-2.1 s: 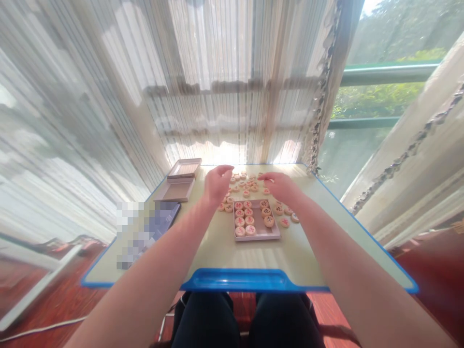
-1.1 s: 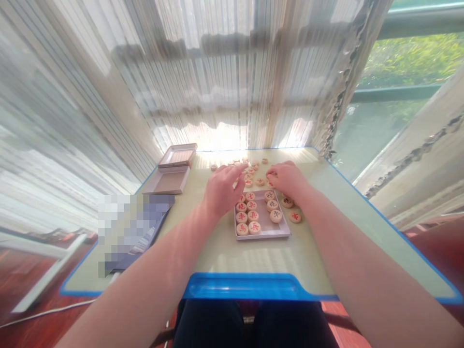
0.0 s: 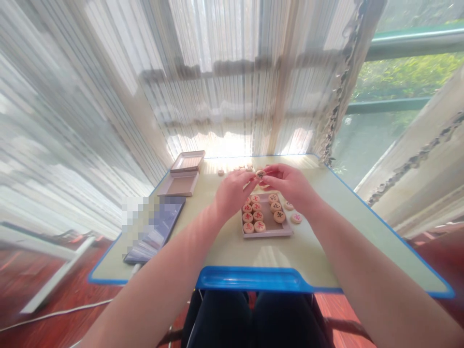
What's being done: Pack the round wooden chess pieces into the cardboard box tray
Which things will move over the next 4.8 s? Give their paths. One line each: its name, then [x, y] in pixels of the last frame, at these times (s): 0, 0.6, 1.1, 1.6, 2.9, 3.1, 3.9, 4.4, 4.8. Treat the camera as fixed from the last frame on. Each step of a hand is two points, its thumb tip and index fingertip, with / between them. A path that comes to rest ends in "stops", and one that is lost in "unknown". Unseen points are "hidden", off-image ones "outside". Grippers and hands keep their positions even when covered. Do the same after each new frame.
round wooden chess piece: [260, 175] [258, 176] [261, 184] [282, 224] [272, 225] [272, 226] hidden hidden hidden
left hand: [258, 181]/[258, 179] [258, 181]/[259, 179] [256, 186]/[258, 187] [255, 199]/[263, 201] [258, 202]/[264, 207] [257, 204]/[263, 208] [275, 226]/[274, 232] [274, 231]/[277, 237] [273, 227]/[269, 236]
right hand: [261, 177]/[263, 173] [261, 183]/[258, 170] [260, 192]/[257, 184] [274, 224]/[276, 216] [278, 232]/[272, 230] [279, 231]/[274, 232] [290, 227]/[280, 231] [292, 229]/[285, 233] [291, 229]/[285, 234]

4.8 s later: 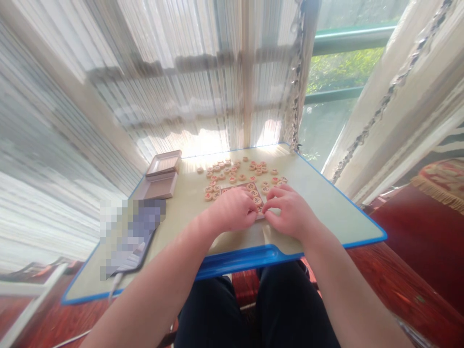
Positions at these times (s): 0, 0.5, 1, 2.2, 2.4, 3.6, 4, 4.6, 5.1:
round wooden chess piece: hidden hidden hidden hidden hidden hidden [264, 188] [251, 194] [251, 190]
left hand: [251, 212]/[249, 221] [250, 209]/[250, 218] [237, 187]/[251, 175] [208, 168]/[220, 169] [199, 166]/[211, 165] [214, 183]/[208, 188] [219, 194]/[212, 194] [249, 211]/[248, 204] [253, 199]/[254, 179]
right hand: [267, 210]/[263, 216] [268, 208]/[263, 214] [280, 196]/[274, 192] [291, 195]/[286, 187] [291, 192]/[287, 180] [277, 193]/[267, 185] [266, 192]/[257, 184] [261, 197]/[252, 195] [256, 197]/[255, 192]

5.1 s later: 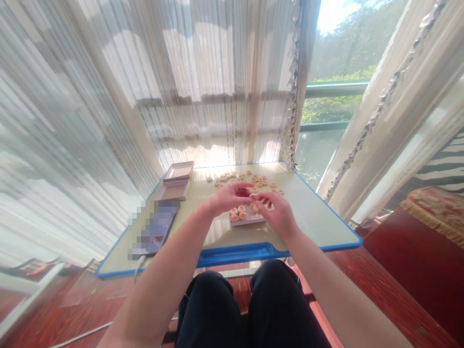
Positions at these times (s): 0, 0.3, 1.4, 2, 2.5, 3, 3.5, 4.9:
round wooden chess piece: [253, 196] [255, 197] [261, 200] [262, 212] [261, 212] stops
left hand: [254, 202]/[256, 188] [257, 201]/[257, 195] [260, 197]/[256, 196] [256, 209]/[260, 209] [256, 221]/[264, 216] [255, 220]/[263, 217] [254, 220]/[260, 215] [247, 215]/[255, 208]
right hand: [257, 202]/[256, 198] [258, 203]/[257, 194] [261, 204]/[260, 196] [264, 216]/[263, 212] [264, 215]/[260, 210] [264, 215]/[260, 209] [263, 214]/[260, 212] [269, 209]/[271, 207]

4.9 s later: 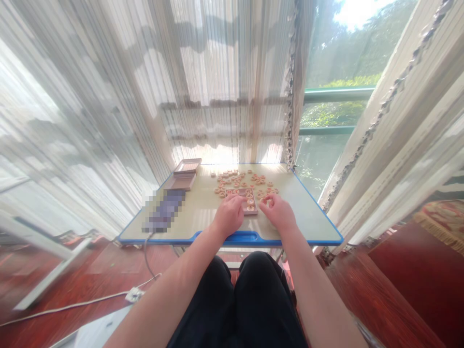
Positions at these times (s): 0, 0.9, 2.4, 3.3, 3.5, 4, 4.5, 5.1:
round wooden chess piece: hidden [266, 205] [260, 196] [252, 209] [250, 209] hidden hidden hidden
left hand: [239, 207]/[248, 201] [210, 177]/[217, 175] [237, 184]/[241, 183] [249, 211]/[252, 206] [249, 211]/[251, 206] [251, 211]/[251, 207] [252, 211]/[251, 211] [252, 211]/[248, 212]
right hand: [261, 204]/[264, 203] [265, 204]/[263, 204] [259, 200]/[260, 195] [254, 212]/[250, 205] [253, 212]/[250, 205] [254, 210]/[249, 206] [254, 210]/[251, 209] [254, 208]/[252, 208]

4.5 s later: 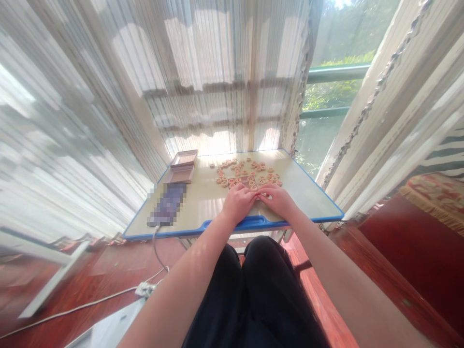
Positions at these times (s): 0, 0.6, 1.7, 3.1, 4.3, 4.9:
round wooden chess piece: hidden hidden hidden hidden [231, 164] [242, 166]
left hand: [257, 197]/[256, 197] [256, 197]/[253, 198] [256, 198]/[253, 197] [233, 179]/[238, 174] [232, 167]/[233, 165] [245, 164]/[243, 164]
right hand: [259, 195]/[255, 195] [259, 194]/[256, 194] [257, 194]/[256, 192] [264, 177]/[263, 174] [250, 170]/[246, 165] [246, 168]/[244, 164]

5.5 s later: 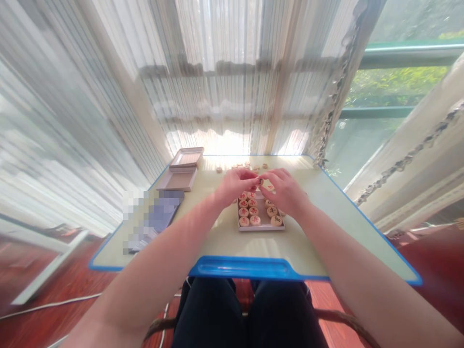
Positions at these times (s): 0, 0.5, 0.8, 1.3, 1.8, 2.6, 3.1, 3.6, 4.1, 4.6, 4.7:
round wooden chess piece: [260, 180] [259, 189] [259, 195] [258, 193] [257, 195] stops
left hand: [264, 181]/[259, 179] [253, 178]/[257, 176] [250, 183]/[256, 185] [250, 188]/[256, 188] [250, 184]/[256, 187] [251, 184]/[257, 187] [250, 183]/[255, 185] [230, 177]/[237, 174] [231, 179]/[235, 175] [226, 180]/[234, 175] [227, 180]/[235, 175]
right hand: [262, 187]/[257, 179] [261, 192]/[260, 187] [263, 198]/[261, 194] [263, 203]/[259, 199] [262, 203]/[260, 200] [263, 200]/[257, 198] [262, 199]/[257, 197] [287, 175]/[284, 169] [295, 183]/[291, 178] [290, 184]/[288, 180] [289, 184]/[287, 180]

